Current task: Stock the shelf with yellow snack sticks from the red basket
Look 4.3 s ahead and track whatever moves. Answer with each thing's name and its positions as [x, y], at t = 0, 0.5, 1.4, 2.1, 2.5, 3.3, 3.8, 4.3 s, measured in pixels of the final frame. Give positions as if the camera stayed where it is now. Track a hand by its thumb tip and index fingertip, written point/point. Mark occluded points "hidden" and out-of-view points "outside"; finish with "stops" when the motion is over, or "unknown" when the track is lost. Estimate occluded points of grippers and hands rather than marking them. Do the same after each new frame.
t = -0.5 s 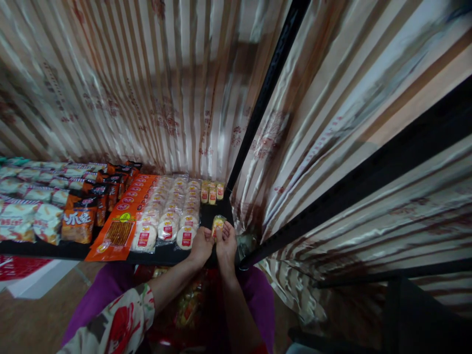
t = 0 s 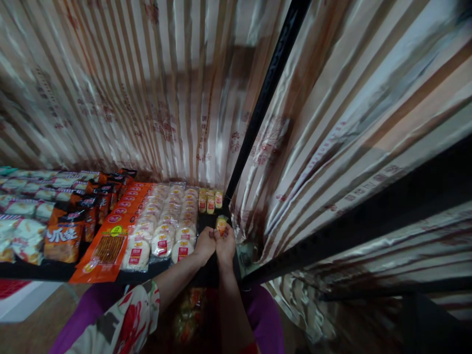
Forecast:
yellow snack stick packet: [222, 225] [224, 218] [226, 207] [227, 201] [225, 198] stops
left hand: [214, 237]/[217, 236] [212, 217]/[217, 210] [218, 211]/[222, 205] [219, 208]/[222, 199] stops

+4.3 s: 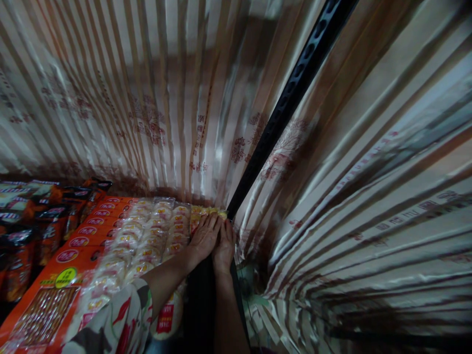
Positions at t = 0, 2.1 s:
left hand: [213, 230]/[220, 220] [214, 241]/[220, 229]

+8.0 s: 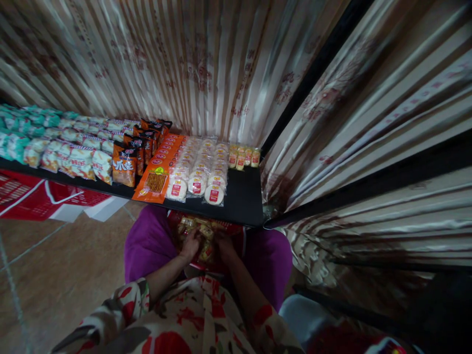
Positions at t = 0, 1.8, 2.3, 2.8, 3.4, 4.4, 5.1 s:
yellow snack stick packet: hidden [216, 231] [220, 230] [227, 227] [236, 217] [247, 199] [252, 187]
right hand: [212, 236]/[211, 234] [226, 232]/[223, 235] [234, 234]/[227, 230] [223, 233]/[224, 222] [232, 225]/[235, 216] [244, 203]/[250, 196] unknown

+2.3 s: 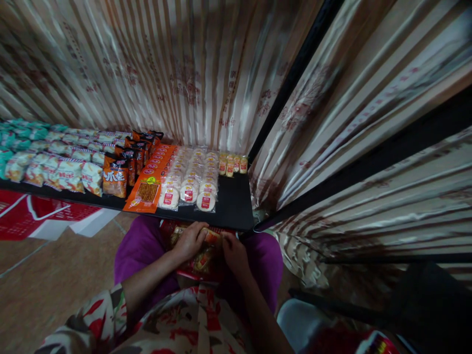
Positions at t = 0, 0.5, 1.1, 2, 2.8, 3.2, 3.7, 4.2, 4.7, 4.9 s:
yellow snack stick packet: [212, 236] [219, 232] [227, 222] [237, 203] [241, 191] [241, 186] [243, 178] [244, 171] [242, 167] [242, 166]
left hand: [206, 230]/[209, 227] [216, 228]/[220, 227] [229, 219]/[230, 209] [229, 205]/[233, 200] [235, 196]/[236, 193] [237, 190]/[238, 187] [239, 185]/[239, 182] [240, 180]/[241, 176] [239, 176]/[239, 172] [238, 176]/[239, 172]
right hand: [226, 239]/[219, 235] [216, 239]/[216, 228] [224, 230]/[227, 221] [235, 208]/[239, 201] unknown

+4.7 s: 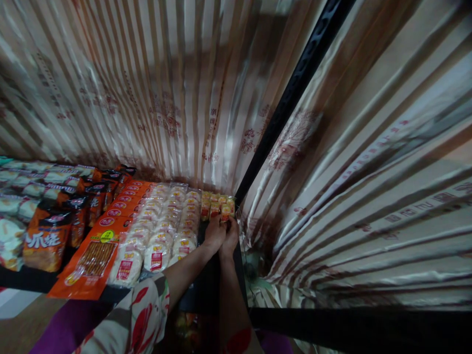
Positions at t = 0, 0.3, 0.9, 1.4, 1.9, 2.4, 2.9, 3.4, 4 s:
left hand: [223, 223]/[224, 217] [222, 224]/[223, 217] [221, 225]/[224, 219] [220, 225]/[223, 217] [222, 227]/[225, 217] [221, 227]/[223, 219] [223, 235]/[227, 232] [221, 257]/[227, 253] [212, 287]/[218, 282]
right hand: [226, 226]/[228, 218] [226, 226]/[227, 217] [224, 227]/[223, 216] [224, 227]/[223, 215] [222, 226]/[222, 215] [221, 226]/[219, 216] [225, 234]/[223, 224] [221, 254]/[219, 243] [213, 282]/[210, 269]

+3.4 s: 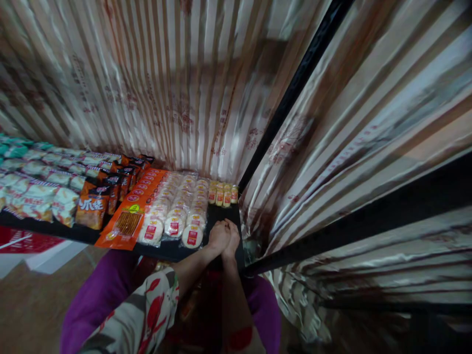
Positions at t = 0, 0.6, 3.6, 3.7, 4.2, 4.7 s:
yellow snack stick packet: hidden hidden [195, 283] [196, 284] [199, 283] [207, 270]
left hand: [226, 229]/[230, 228] [218, 249]/[223, 247] [193, 289]/[194, 290] [194, 289]/[195, 290] [195, 288]/[195, 285] [202, 277]/[203, 271]
right hand: [225, 229]/[223, 222] [219, 247]/[216, 239] [199, 291]/[194, 285] [200, 290]/[196, 284] [204, 287]/[205, 276] [212, 277]/[214, 262]

